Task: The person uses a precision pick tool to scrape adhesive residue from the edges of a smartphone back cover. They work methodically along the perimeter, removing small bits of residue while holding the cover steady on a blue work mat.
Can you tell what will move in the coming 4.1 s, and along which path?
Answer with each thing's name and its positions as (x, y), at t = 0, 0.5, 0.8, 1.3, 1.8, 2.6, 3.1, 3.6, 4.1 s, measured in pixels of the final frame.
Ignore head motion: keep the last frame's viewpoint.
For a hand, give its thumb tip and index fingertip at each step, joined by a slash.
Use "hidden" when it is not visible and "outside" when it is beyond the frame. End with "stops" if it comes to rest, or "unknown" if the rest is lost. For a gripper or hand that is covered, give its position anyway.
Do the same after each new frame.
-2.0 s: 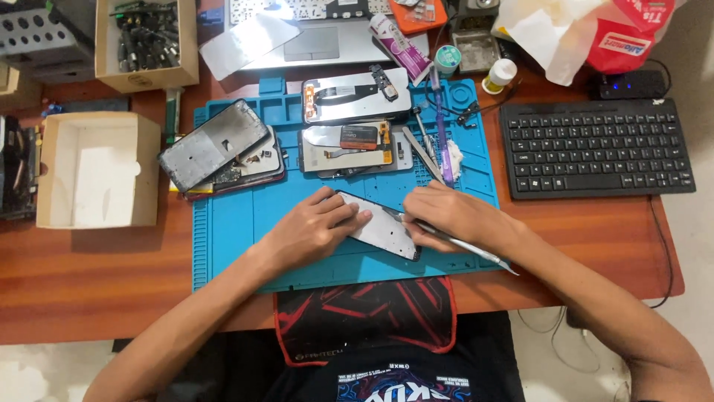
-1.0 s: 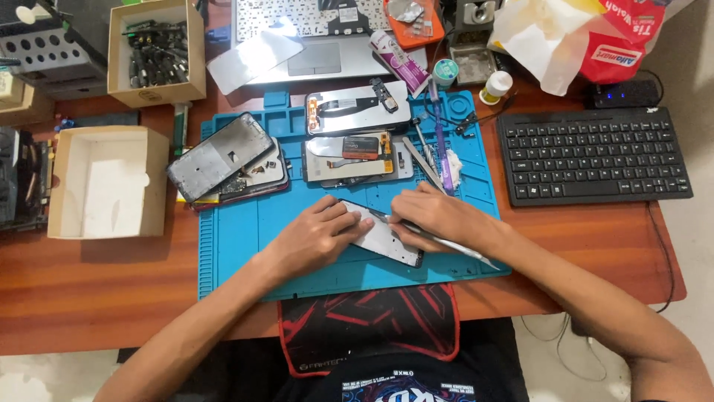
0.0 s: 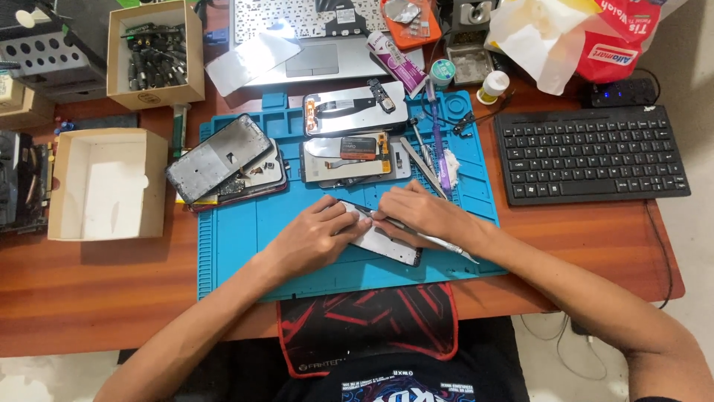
silver precision scraping tool: (419, 234) (436, 239) (433, 239) (462, 246) (472, 252) (473, 263) (477, 265) (470, 260) (460, 252)
left hand: (360, 228)/(365, 229) (359, 229)/(363, 229) (351, 229)/(354, 229) (347, 232)/(353, 230) stops
right hand: (376, 222)/(385, 221) (393, 228)/(404, 228) (387, 226)/(401, 228) (416, 238)/(427, 237) (423, 238)/(433, 240) (428, 243)/(437, 247) (433, 246)/(443, 248) (426, 240)/(436, 246) (416, 236)/(426, 239)

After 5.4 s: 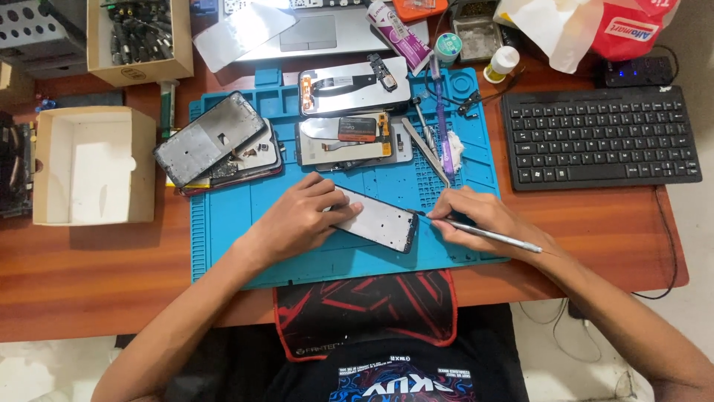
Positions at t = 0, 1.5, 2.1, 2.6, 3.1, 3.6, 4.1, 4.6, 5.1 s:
silver precision scraping tool: (484, 233) (481, 228) (460, 224) (473, 226) (485, 252) (483, 253) (487, 252) (482, 240) (489, 244)
right hand: (436, 223)/(438, 220) (430, 221)/(436, 221) (411, 219)/(415, 218) (425, 219)/(429, 220) (435, 237)/(439, 230) (435, 234)/(439, 236) (438, 231)/(446, 239) (435, 225)/(442, 231) (439, 228)/(448, 235)

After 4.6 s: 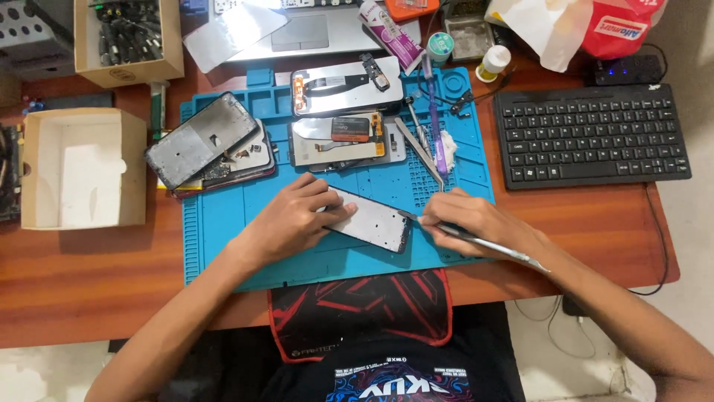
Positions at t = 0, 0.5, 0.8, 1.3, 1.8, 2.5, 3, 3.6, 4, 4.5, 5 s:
silver precision scraping tool: (475, 239) (482, 243) (483, 242) (483, 226) (484, 232) (480, 229) (482, 226) (475, 225) (470, 228) (489, 226) (488, 228)
right hand: (428, 225)/(436, 231) (432, 228)/(442, 235) (433, 229)/(441, 233) (435, 216)/(438, 217) (438, 224)/(441, 220) (432, 220)/(435, 221) (431, 222)/(437, 222) (425, 219)/(430, 222) (424, 220)/(430, 224) (435, 215)/(437, 216) (434, 218)/(436, 218)

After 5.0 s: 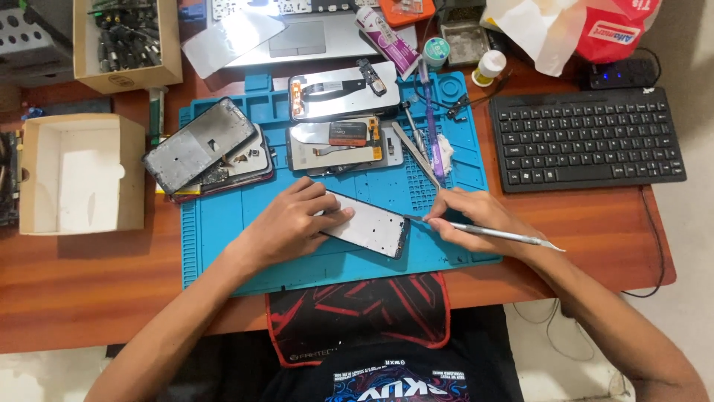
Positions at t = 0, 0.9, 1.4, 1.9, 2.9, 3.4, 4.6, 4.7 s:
silver precision scraping tool: (485, 231) (466, 240) (456, 235) (480, 239) (464, 231) (454, 225) (476, 253) (476, 253)
right hand: (432, 222)/(434, 221) (425, 244)/(432, 237) (420, 242)/(419, 230) (431, 232)/(431, 225) (419, 222)/(421, 223) (406, 221)/(411, 220) (432, 239)/(437, 238) (432, 240)/(437, 239)

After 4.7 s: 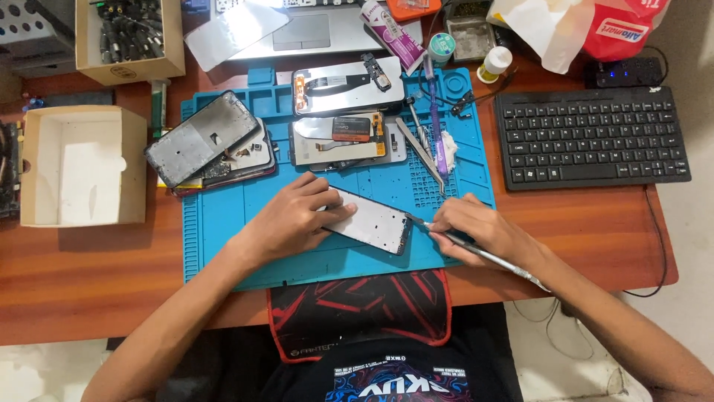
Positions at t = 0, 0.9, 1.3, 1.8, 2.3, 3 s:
silver precision scraping tool: (479, 250) (460, 241) (451, 239) (443, 234) (450, 219) (468, 239)
right hand: (434, 236)/(440, 236) (417, 226)/(424, 227) (408, 222)/(416, 226) (398, 218)/(408, 222) (412, 211)/(411, 207) (429, 227)/(429, 227)

